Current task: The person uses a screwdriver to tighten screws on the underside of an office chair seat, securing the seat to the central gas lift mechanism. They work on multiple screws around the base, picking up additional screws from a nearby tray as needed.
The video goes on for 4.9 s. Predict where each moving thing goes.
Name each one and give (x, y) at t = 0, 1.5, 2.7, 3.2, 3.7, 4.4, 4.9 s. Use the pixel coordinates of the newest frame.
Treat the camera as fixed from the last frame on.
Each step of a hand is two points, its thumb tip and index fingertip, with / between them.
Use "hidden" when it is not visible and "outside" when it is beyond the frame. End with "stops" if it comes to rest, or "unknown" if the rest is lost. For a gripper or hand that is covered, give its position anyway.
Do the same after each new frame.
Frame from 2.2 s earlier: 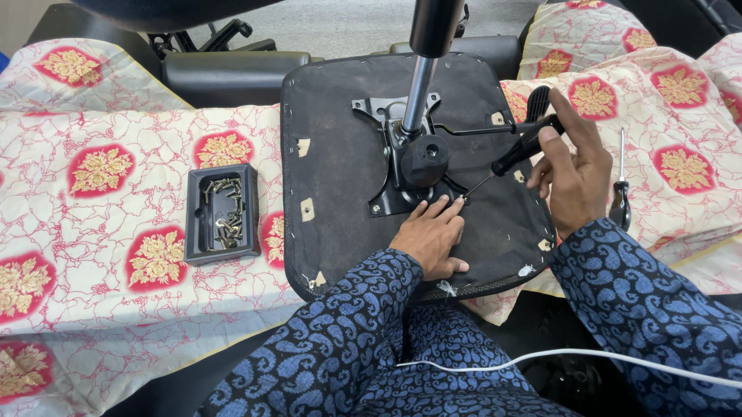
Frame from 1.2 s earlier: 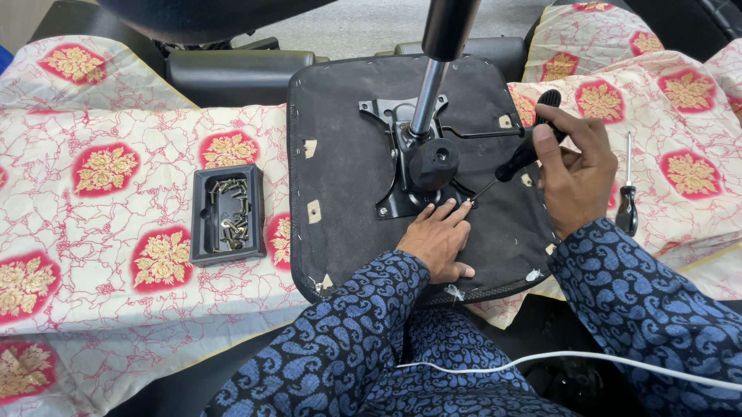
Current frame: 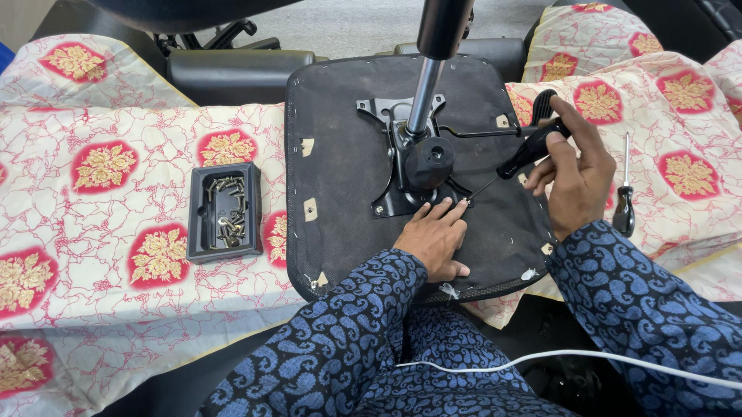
black-handled screwdriver: (518, 159) (517, 156) (500, 163) (445, 168) (437, 154) (447, 138) (473, 113)
left hand: (465, 277)/(451, 251) (463, 276)/(450, 249) (431, 211)/(416, 213) (229, 189)/(223, 182) (223, 195)/(223, 190) (221, 192)/(212, 185) (263, 124)/(258, 118)
right hand: (553, 138)/(552, 104) (545, 138)/(548, 102) (506, 137)/(517, 117) (464, 139)/(470, 121) (454, 123)/(460, 104) (477, 104)/(477, 89) (530, 67)/(525, 66)

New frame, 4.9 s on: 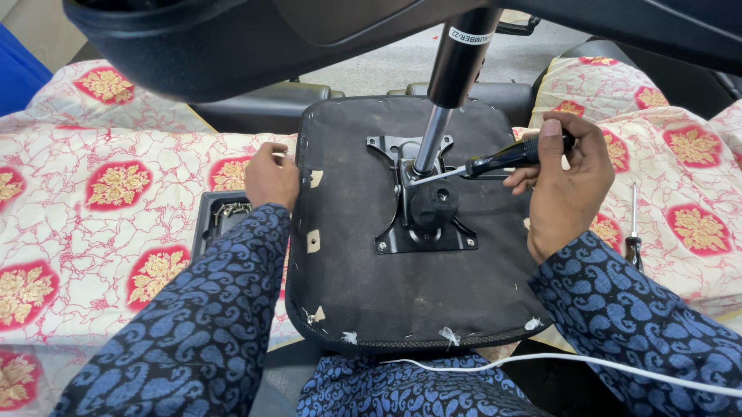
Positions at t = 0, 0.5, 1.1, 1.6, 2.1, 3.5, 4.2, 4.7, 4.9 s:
black-handled screwdriver: (493, 163) (492, 143) (520, 130) (484, 108) (420, 107) (419, 98) (410, 90) (395, 86) (395, 85)
small metal screw: (282, 154) (344, 156) (358, 153) (363, 144) (370, 140) stops
left hand: (288, 158)/(283, 152) (347, 156)/(341, 153) (359, 154)/(352, 150) (364, 143)/(358, 138) (370, 142)/(370, 133) stops
right hand: (551, 124)/(546, 122) (528, 122)/(545, 105) (564, 102)/(581, 90) (518, 83)/(531, 69) (459, 76)/(462, 63) (449, 65)/(448, 64) (433, 52)/(434, 27) (400, 46)/(395, 26) (407, 48)/(400, 25)

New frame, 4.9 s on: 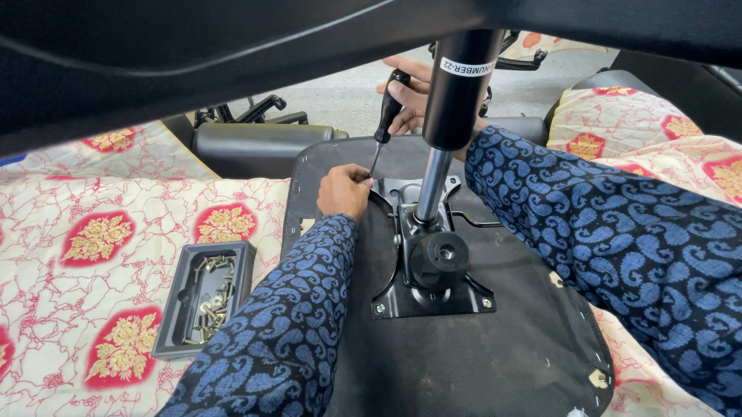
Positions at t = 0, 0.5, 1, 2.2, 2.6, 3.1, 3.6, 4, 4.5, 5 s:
left hand: (370, 181)/(366, 174) (371, 182)/(368, 174) (370, 182)/(367, 174) (371, 182)/(365, 176) (386, 202)/(368, 174) (387, 209)/(370, 176) stops
right hand: (395, 87)/(389, 63) (393, 74)/(385, 68) (389, 77)/(388, 61) (384, 84)/(384, 72) (397, 77)/(394, 89) (409, 85)/(395, 93) (377, 84)/(372, 76) (376, 87)/(367, 75) stops

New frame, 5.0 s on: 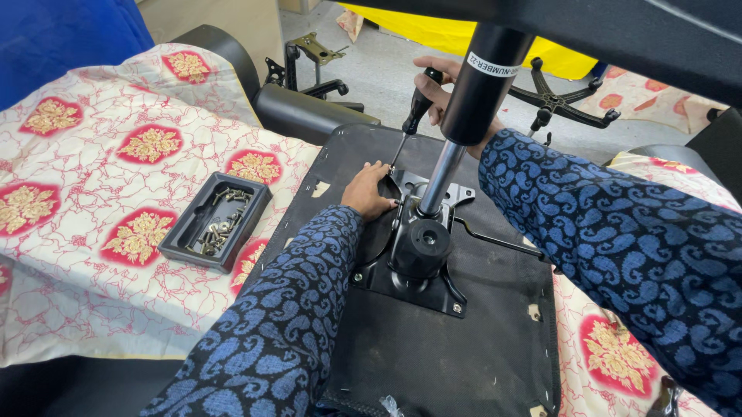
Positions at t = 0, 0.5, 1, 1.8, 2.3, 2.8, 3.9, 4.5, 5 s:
right hand: (417, 79)/(416, 62) (418, 84)/(421, 59) (422, 78)/(422, 63) (420, 74)/(418, 51) (432, 72)/(429, 48) (434, 73)/(432, 49) (424, 69)/(428, 51) (424, 69)/(429, 42) (422, 68)/(420, 45)

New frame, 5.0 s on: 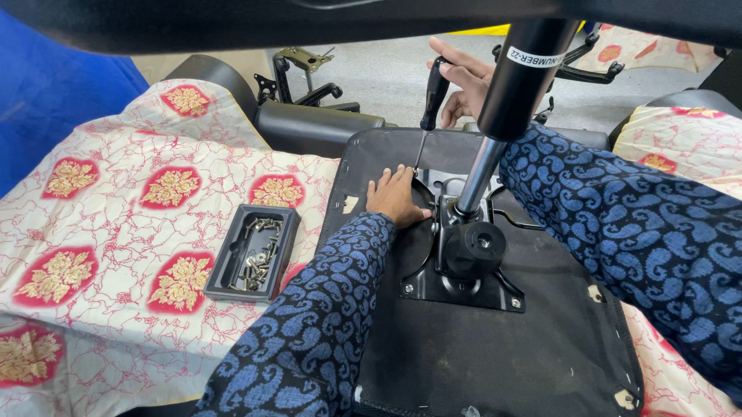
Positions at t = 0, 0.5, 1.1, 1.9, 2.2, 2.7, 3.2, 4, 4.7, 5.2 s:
right hand: (445, 67)/(436, 43) (450, 70)/(445, 41) (456, 66)/(454, 38) (443, 69)/(445, 47) (450, 66)/(443, 37) (451, 65)/(446, 35) (451, 67)/(445, 39) (449, 72)/(452, 40) (450, 72)/(452, 50) (455, 73)/(455, 45)

